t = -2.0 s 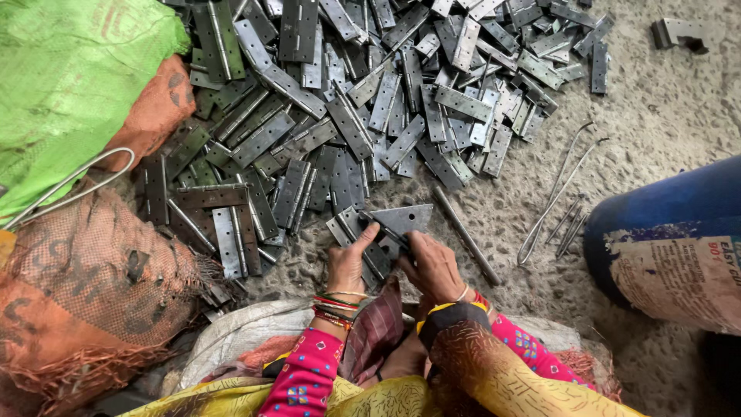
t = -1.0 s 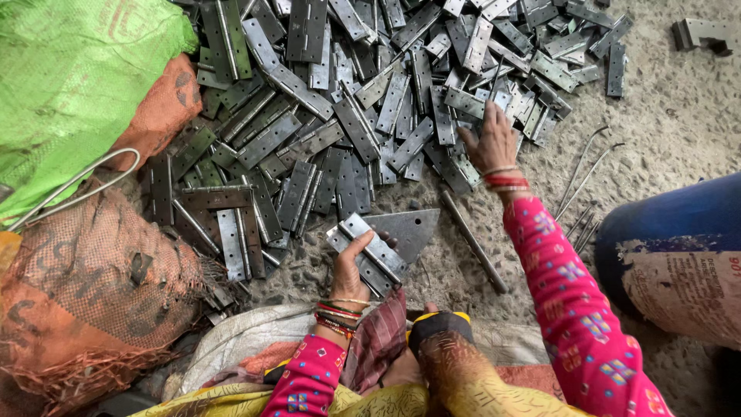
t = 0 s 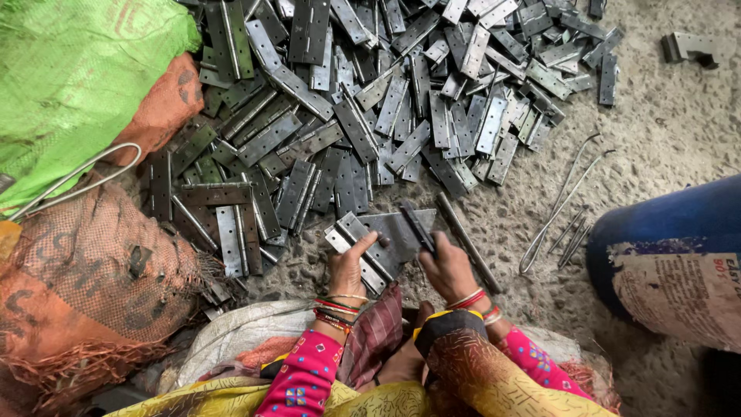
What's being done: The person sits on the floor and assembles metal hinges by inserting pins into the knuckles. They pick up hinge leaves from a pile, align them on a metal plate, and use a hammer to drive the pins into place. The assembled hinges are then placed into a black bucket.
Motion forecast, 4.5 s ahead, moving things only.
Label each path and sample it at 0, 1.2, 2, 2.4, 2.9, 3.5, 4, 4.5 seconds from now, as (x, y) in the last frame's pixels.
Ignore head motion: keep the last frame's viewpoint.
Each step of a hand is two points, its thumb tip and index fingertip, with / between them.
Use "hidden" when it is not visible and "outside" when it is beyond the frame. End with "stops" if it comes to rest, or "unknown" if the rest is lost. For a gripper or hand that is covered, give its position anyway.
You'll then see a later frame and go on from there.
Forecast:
steel hinge: (408, 231) (398, 250) hidden hidden hidden hidden hidden hidden
steel hinge: (440, 118) (440, 118) (440, 118) (452, 152) (401, 228) (393, 251) (399, 245) hidden
left hand: (371, 241)/(360, 261) (377, 247)/(362, 229) (375, 240)/(380, 233) (372, 235)/(372, 226) (367, 235)/(362, 229) (372, 236)/(359, 227) (369, 235)/(366, 233) (363, 229)/(359, 222)
right hand: (422, 254)/(433, 246) (431, 242)/(415, 246) (428, 134)/(453, 129) (470, 156)/(461, 161) (417, 256)/(425, 244) (413, 255)/(407, 253) (426, 235)/(412, 240) (400, 261)/(408, 248)

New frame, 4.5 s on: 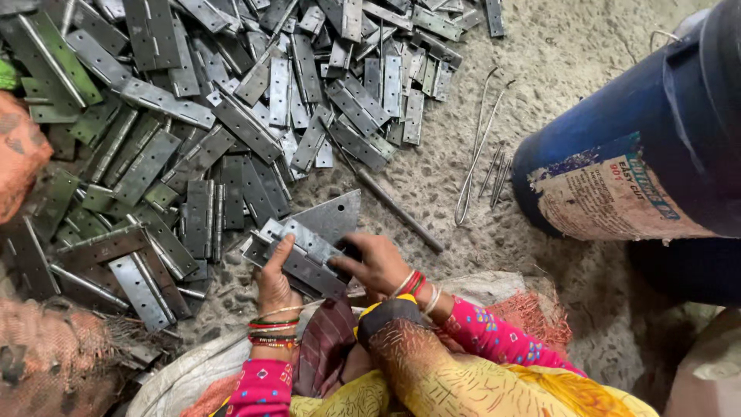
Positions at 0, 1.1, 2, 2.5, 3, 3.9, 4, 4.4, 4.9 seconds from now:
metal hammering rod: (399, 211) (399, 211) (383, 211) (533, 191) (412, 166) (371, 185) (370, 205) (378, 184) (379, 194)
stack of steel hinges: (299, 258) (290, 257) (318, 235) (322, 232) stops
left hand: (287, 237)/(283, 230) (286, 236)/(284, 230) (333, 231)/(311, 218) (340, 232)/(313, 216) (335, 227)/(311, 212) stops
right hand: (331, 260)/(338, 243) (413, 166)/(427, 165) (399, 235)/(413, 228) (445, 221)/(426, 208) (428, 224)/(406, 220) (401, 230)/(393, 235) (390, 239)/(389, 240) (405, 230)/(397, 238) (397, 228)/(392, 231)

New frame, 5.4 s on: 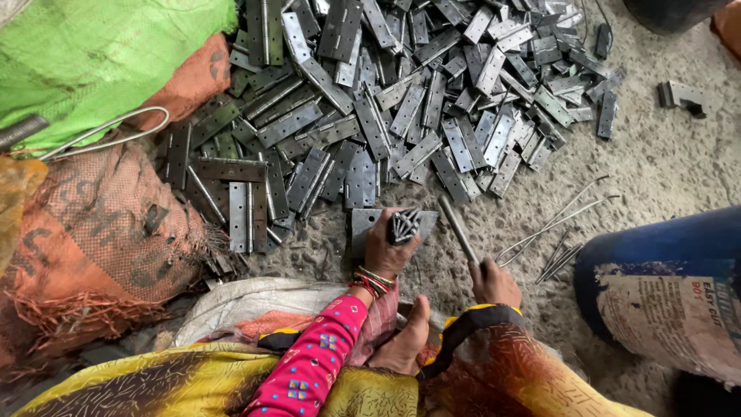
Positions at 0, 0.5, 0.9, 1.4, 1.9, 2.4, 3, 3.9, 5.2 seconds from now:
stack of steel hinges: (404, 226) (412, 228) (580, 226) outside hidden hidden hidden hidden hidden
stack of steel hinges: hidden hidden hidden hidden hidden hidden (468, 133) (380, 208) (369, 219)
steel hinge: (450, 177) (450, 177) (450, 177) (450, 177) (450, 177) (450, 177) (450, 177) (449, 158) (424, 155)
left hand: (418, 229)/(404, 211) (413, 217)/(422, 220) (391, 204)/(399, 204) (366, 202)/(368, 196) (383, 199)/(385, 195) (397, 199)/(399, 195) (398, 200)/(398, 195) (377, 192)/(385, 190) (374, 199)/(379, 198)
right hand: (471, 261)/(482, 264) (415, 270)/(417, 255) (584, 263)/(560, 251) outside (578, 101)/(583, 102) (463, 150)/(484, 144) (457, 151)/(479, 154) (456, 172)/(466, 170) (424, 156)/(441, 146)

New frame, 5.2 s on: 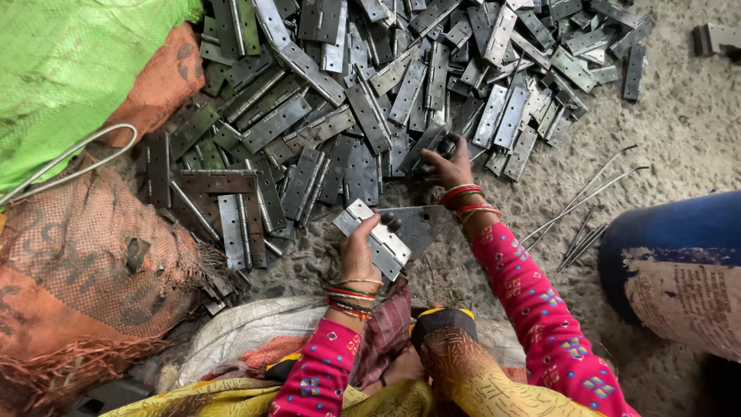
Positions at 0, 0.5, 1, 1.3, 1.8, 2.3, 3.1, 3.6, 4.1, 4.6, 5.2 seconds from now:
steel hinge: (426, 151) (421, 173) hidden hidden hidden hidden hidden hidden hidden hidden hidden
steel hinge: (511, 116) (511, 116) (515, 110) (511, 124) (514, 142) (502, 159) (399, 214) hidden hidden hidden hidden
steel hinge: (490, 116) (490, 116) (490, 116) (490, 116) (490, 116) (490, 116) (490, 116) (489, 106) (489, 146) hidden hidden
right hand: (426, 154)/(444, 138) (426, 186)/(418, 165) (493, 129)/(520, 124) (518, 136)/(519, 133) (511, 144)/(512, 147) (501, 181)/(507, 169) (428, 224)/(422, 206) (475, 126)/(501, 121) (516, 157)/(507, 153) (446, 183)/(458, 166) (492, 159)/(499, 157)

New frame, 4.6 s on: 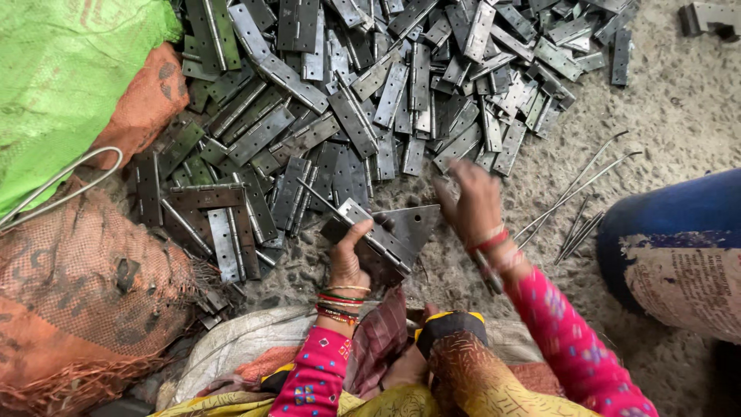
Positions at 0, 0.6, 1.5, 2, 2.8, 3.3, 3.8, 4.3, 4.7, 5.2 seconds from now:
metal hammering rod: (484, 269) (484, 269) (484, 269) (484, 269) (484, 269) (484, 269) (452, 238) (460, 231) (442, 284) (560, 265)
stack of steel hinges: (370, 241) (367, 236) (360, 242) (361, 241) (369, 241) (369, 243) (398, 227) (406, 228) (410, 226) (411, 224)
steel hinge: (491, 127) (498, 139) (403, 224) (385, 236) hidden hidden hidden hidden hidden hidden
steel hinge: (459, 147) (459, 147) (459, 147) (459, 147) (467, 156) (368, 237) hidden hidden hidden hidden
left hand: (365, 224)/(365, 217) (363, 221)/(373, 214) (354, 223)/(361, 213) (346, 217)/(369, 213) (360, 217)/(373, 212) (365, 229)/(379, 221) (418, 232)/(391, 198) (422, 237)/(400, 203) stops
right hand: (438, 184)/(449, 167) (485, 158)/(493, 156) (427, 240)/(422, 213) (421, 223)/(414, 213) (476, 164)/(479, 161) (383, 280)/(380, 250) (462, 262)/(472, 250) (479, 254)/(474, 259) (449, 273)/(449, 260) (555, 273)/(516, 253)

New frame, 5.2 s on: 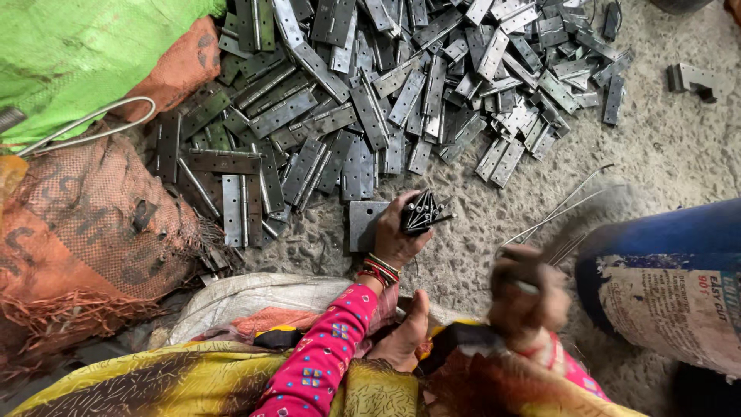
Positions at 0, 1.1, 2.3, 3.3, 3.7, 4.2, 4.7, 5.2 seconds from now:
metal hammering rod: (570, 234) (424, 212) (443, 199) (462, 204) (625, 205) (681, 190) (643, 208) (615, 187)
stack of steel hinges: (423, 213) (427, 213) (425, 218) (435, 226) (434, 222) (432, 224) (434, 225) (437, 231)
left hand: (432, 227)/(415, 192) (437, 229)/(420, 194) (435, 232)/(422, 198) (441, 240)/(430, 205) (441, 237)/(427, 204) (441, 237)/(427, 204) (441, 241)/(429, 206) (442, 248)/(434, 210)
right hand: (554, 264)/(520, 244) (449, 257)/(453, 244) (462, 244)/(461, 245) (492, 258)/(493, 262) (496, 263)/(496, 268) (573, 288)/(557, 277) (575, 291)/(552, 282) (561, 287)/(543, 281)

